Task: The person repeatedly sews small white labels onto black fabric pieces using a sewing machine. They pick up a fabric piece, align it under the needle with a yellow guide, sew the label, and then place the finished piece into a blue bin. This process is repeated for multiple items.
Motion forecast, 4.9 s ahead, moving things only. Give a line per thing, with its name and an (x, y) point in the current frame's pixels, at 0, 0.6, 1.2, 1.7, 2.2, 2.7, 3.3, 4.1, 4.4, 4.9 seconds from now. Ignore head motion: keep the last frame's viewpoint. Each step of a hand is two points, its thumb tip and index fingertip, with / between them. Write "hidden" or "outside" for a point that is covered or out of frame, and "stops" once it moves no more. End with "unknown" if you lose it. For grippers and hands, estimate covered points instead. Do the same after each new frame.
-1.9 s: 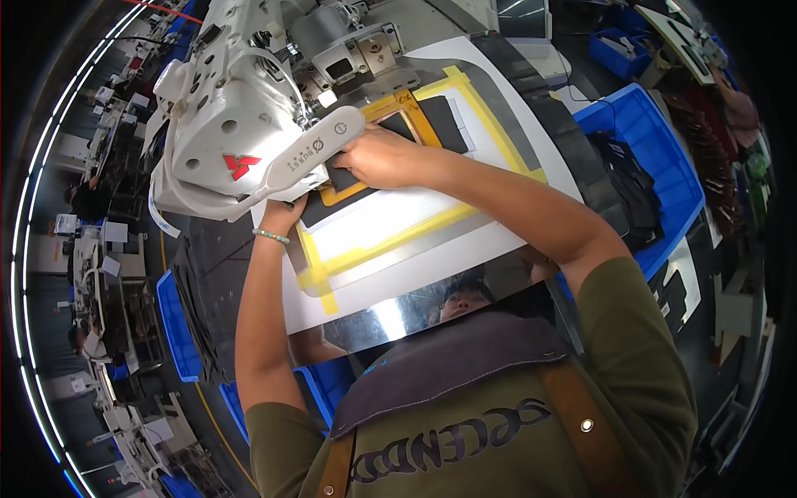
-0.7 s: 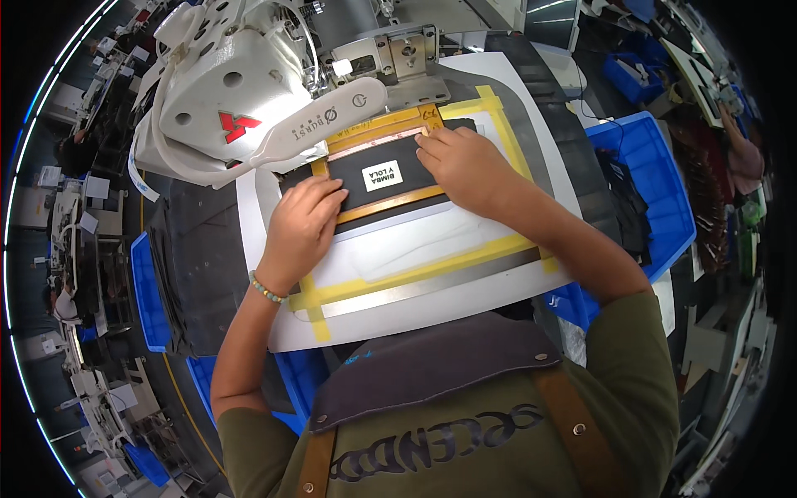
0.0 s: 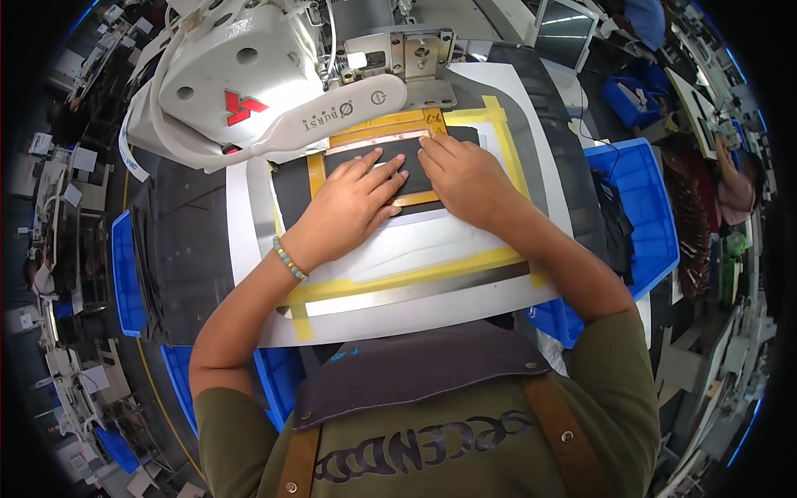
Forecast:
black fabric panel with white label: (380, 174) (378, 177) (377, 181) (372, 186) (355, 187) (341, 189) (337, 190) (329, 176) (325, 159) (333, 148)
left hand: (392, 211)/(405, 175) (368, 214)/(370, 179) (389, 215)/(387, 179) (403, 212)/(400, 180) (391, 206)/(387, 184) (349, 204)/(353, 186) (358, 226)/(370, 201) (349, 205)/(362, 180) (342, 181)/(353, 161) (274, 145)/(275, 129)
right hand: (436, 176)/(427, 161) (436, 172)/(426, 163) (429, 169)/(425, 166) (416, 177)/(414, 172) (402, 180)/(393, 167) (431, 176)/(431, 171) (411, 221)/(391, 211) (398, 209)/(380, 200) (408, 173)/(395, 165) (418, 114)/(421, 96)

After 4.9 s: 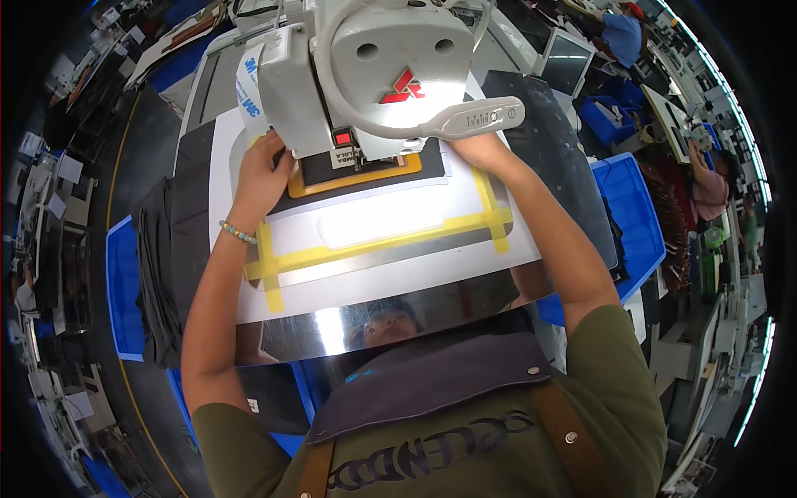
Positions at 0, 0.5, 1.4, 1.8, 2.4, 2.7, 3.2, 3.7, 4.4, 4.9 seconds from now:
black fabric panel with white label: (354, 162) (352, 175) (376, 185) (323, 285) (240, 404) (237, 403) hidden hidden hidden hidden
left hand: (294, 155)/(294, 140) (271, 177)/(253, 167) (296, 184)/(286, 183) (200, 265)/(201, 243) (207, 422)/(205, 422) (201, 411)/(198, 412) (167, 317)/(164, 303) (338, 231)/(322, 191) (331, 236)/(314, 193) (342, 235)/(327, 196)
right hand: (435, 132)/(437, 117) (425, 151)/(417, 150) (456, 162)/(454, 160) (442, 225)/(437, 222) (414, 207)/(413, 195) (413, 211)/(417, 206) (408, 192)/(410, 189) (384, 160)/(381, 161) (373, 169)/(372, 169) (385, 164)/(381, 159)

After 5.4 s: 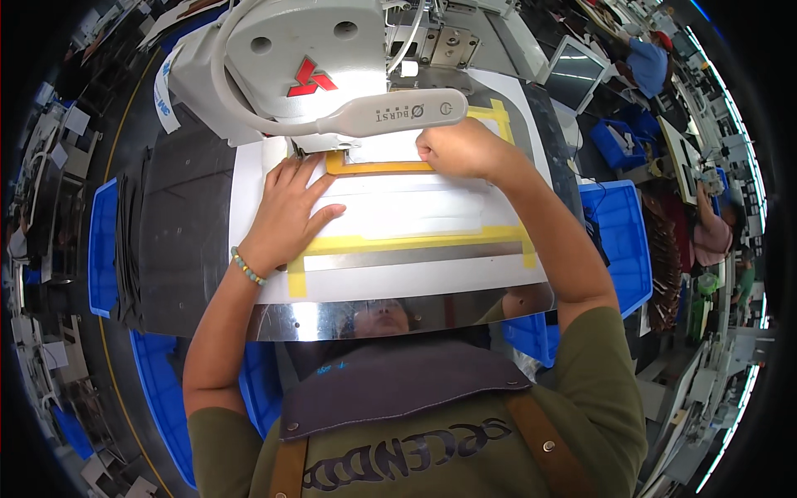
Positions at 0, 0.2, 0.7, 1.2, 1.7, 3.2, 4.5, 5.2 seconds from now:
plain black fabric panel: hidden hidden hidden (136, 235) (190, 191) (390, 153) (395, 148) (371, 134)
left hand: (338, 208)/(331, 172) (339, 206)/(333, 171) (224, 178)/(205, 150) (117, 249)/(119, 242) (213, 224)/(211, 209) (296, 198)/(304, 185) (317, 224)/(315, 181) (281, 211)/(290, 182)
right hand: (436, 154)/(435, 161) (440, 148)/(443, 151) (498, 134)/(489, 136) (501, 134)/(489, 133) (385, 206)/(356, 193) (489, 191)/(484, 185) (504, 198)/(487, 181) (474, 196)/(468, 174)

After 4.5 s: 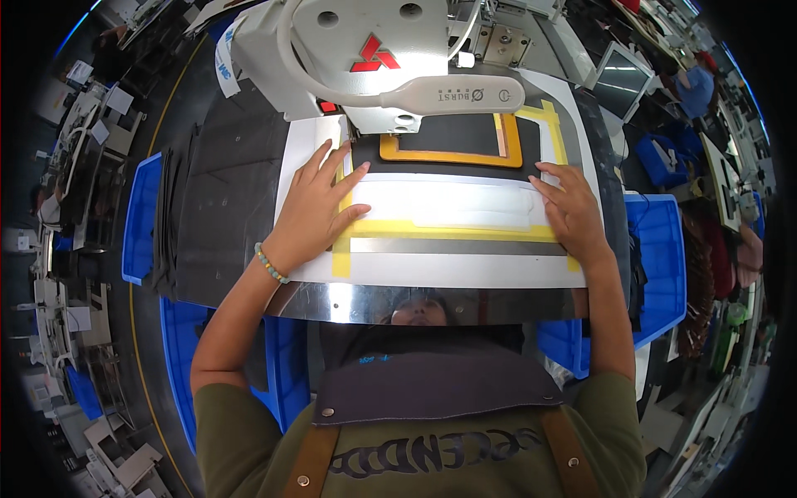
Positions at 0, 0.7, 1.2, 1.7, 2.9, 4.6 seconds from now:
left hand: (364, 209)/(365, 167) (329, 194)/(339, 166) (283, 212)/(295, 187) unknown
right hand: (551, 200)/(535, 181) (521, 195)/(516, 173) (657, 226)/(660, 217) (606, 250)/(613, 251) (607, 258)/(622, 234) (609, 286)/(618, 270)

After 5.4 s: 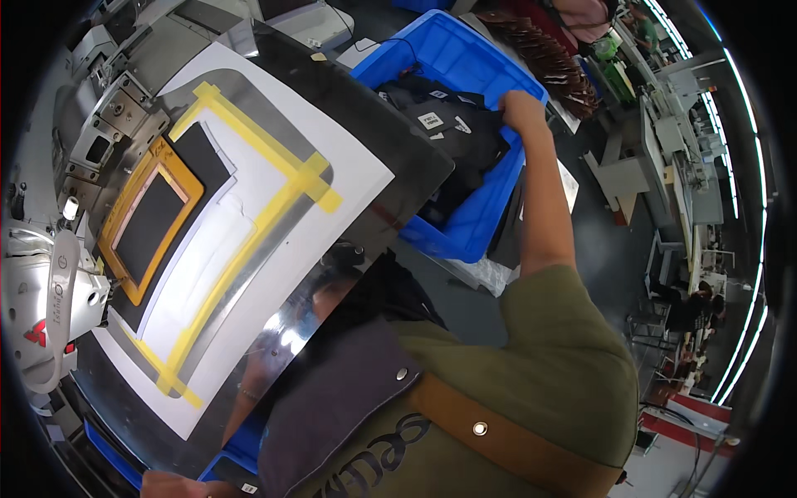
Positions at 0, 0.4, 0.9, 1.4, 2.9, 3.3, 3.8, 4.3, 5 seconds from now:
plain black fabric panel: (154, 224) (154, 224) (154, 224) (154, 224) (154, 224) (154, 224) (178, 230) (175, 228) (179, 212)
small black fabric patch with white label: hidden (457, 145) (453, 143) (463, 90) (199, 246) (203, 264) (146, 227) (156, 228) (160, 224)
blue plastic bin of labeled patches: (451, 131) (449, 107) stops
left hand: outside (194, 463)/(166, 425) (170, 433)/(163, 399) (190, 410)/(183, 379) (179, 274)/(191, 280) (164, 289)/(184, 299) (122, 301)/(118, 287) (139, 277)/(140, 257) (120, 283)/(115, 271)
right hand: (504, 113)/(500, 109) (481, 143)/(473, 137) (455, 136)/(451, 130) (464, 98)/(474, 97) (202, 239)/(204, 229) (201, 257)/(204, 245) (133, 212)/(137, 206) (146, 221)/(148, 217) (165, 245)/(149, 271)

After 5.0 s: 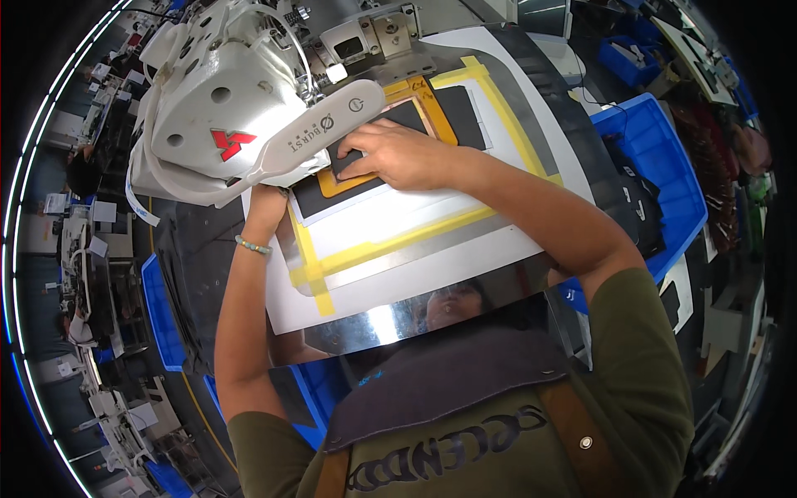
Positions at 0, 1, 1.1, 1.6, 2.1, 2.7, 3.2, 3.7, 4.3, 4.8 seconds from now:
plain black fabric panel: (386, 147) (384, 147) (381, 146) (383, 141) (377, 140) (381, 161) (382, 179) (390, 179) stops
small black fabric patch with white label: (377, 147) (375, 142) (374, 142) (378, 138) (375, 135) (378, 159) (379, 176) (388, 177) stops
left hand: (292, 172)/(291, 159) (307, 172)/(308, 158) (308, 174)/(307, 158) (301, 176)/(302, 159) (297, 178)/(299, 157) (284, 173)/(285, 152) (273, 181)/(278, 169) (384, 201)/(390, 173) (401, 216)/(407, 179) (408, 213)/(407, 177)
right hand: (372, 166)/(342, 178) (371, 169)/(344, 179) (371, 169)/(345, 179) (371, 164)/(346, 174) (366, 162)/(344, 171) (360, 167)/(338, 168) (380, 180)/(358, 181) (430, 179)/(423, 154) (429, 178)/(425, 160) (433, 169)/(422, 154)

